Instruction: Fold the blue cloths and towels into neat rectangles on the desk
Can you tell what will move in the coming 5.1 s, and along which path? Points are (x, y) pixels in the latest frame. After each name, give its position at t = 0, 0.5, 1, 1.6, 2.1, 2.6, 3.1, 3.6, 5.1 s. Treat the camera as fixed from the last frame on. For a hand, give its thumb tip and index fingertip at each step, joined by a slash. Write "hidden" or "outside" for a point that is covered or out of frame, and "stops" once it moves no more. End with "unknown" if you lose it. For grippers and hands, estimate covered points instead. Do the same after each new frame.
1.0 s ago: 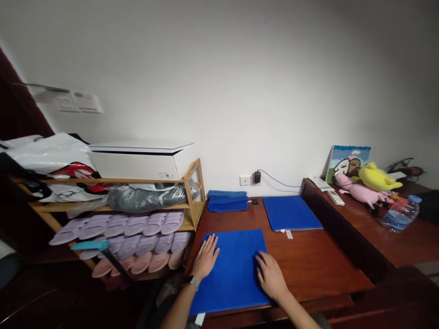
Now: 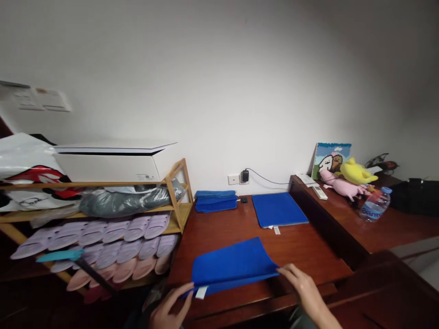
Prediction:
dark blue towel: (232, 266) (278, 258) (279, 186) (275, 207) stops
light blue towel: (216, 195) (216, 195) (216, 195) (216, 195) (216, 195) (216, 195) (212, 197) (212, 193) (242, 288)
left hand: (191, 294)/(192, 287) (241, 218)/(240, 218) (254, 179)/(256, 178) (260, 232)/(263, 225) (189, 249)/(192, 243) (191, 250)/(192, 244) (190, 254)/(192, 246) (189, 248)/(192, 243) (220, 235)/(221, 232)
right hand: (289, 278)/(274, 271) (315, 218)/(311, 219) (309, 177)/(306, 176) (302, 225)/(301, 219) (271, 230)/(267, 223) unknown

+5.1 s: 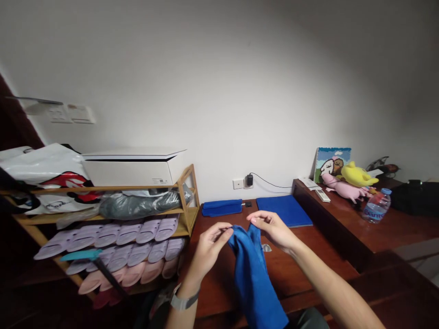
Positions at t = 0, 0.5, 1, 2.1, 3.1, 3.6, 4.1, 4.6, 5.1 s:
light blue towel: (254, 274) (221, 240) (229, 265) (250, 282) (248, 242) (256, 252) (251, 216) (251, 253) (251, 267)
right hand: (251, 220)/(246, 220) (301, 200)/(299, 196) (299, 204)/(297, 195) (256, 238)/(255, 230) (333, 201)/(336, 205) (331, 203)/(334, 203) (330, 212)/(330, 213) (327, 259)/(325, 260) (327, 270)/(325, 270)

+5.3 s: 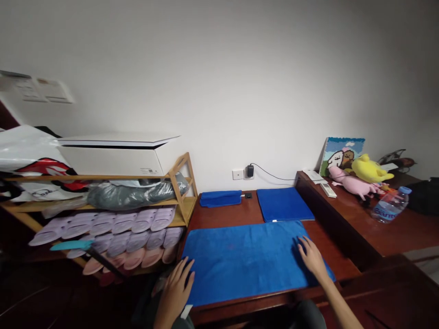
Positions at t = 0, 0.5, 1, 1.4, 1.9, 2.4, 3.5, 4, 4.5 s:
left hand: (190, 275)/(193, 263) (200, 257)/(202, 245) (205, 243)/(202, 232) (206, 240)/(205, 230) (204, 240)/(203, 230) (204, 238)/(203, 229) (231, 265)/(233, 249) unknown
right hand: (301, 247)/(299, 241) (277, 242)/(278, 231) (274, 236)/(275, 227) (282, 229)/(284, 222) (276, 234)/(276, 226) (293, 230)/(295, 223) (251, 262)/(251, 246) (310, 256)/(312, 246) (309, 255)/(311, 246)

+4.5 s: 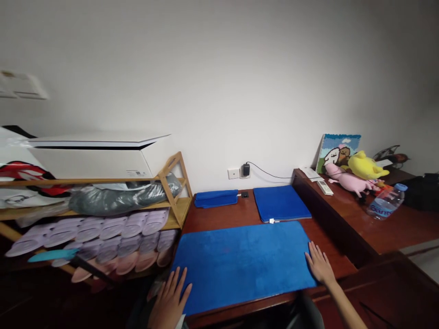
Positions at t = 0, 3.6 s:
light blue towel: (244, 264) (202, 282)
left hand: (185, 288)/(187, 269) (155, 321)/(161, 322)
right hand: (307, 254)/(309, 244) (183, 243)/(180, 242)

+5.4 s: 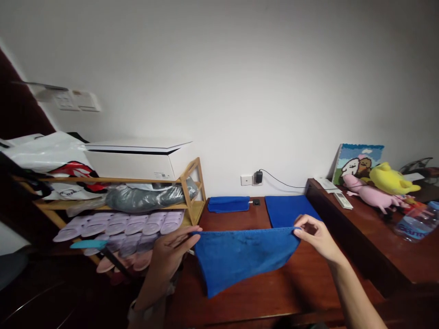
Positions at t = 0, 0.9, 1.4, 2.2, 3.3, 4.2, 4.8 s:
light blue towel: (244, 255) (244, 259) (243, 267) (239, 272) stops
right hand: (292, 229)/(294, 231) (252, 273)/(256, 256) (261, 264)/(263, 249) (258, 248)/(260, 236) (259, 243)/(261, 233) (259, 245)/(261, 234) (261, 262)/(264, 249)

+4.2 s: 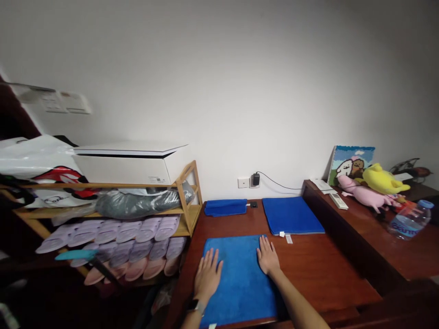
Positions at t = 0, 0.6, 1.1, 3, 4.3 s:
light blue towel: (238, 277) (238, 277) (238, 277) (243, 275) (290, 206)
left hand: (222, 262)/(221, 249) (235, 265)/(235, 250) (211, 281)/(209, 265) (195, 297)/(201, 288) (273, 217)/(275, 217)
right hand: (258, 248)/(260, 237) (260, 266)/(262, 252) (260, 264)/(262, 251) (304, 295)/(290, 287) (322, 216)/(318, 215)

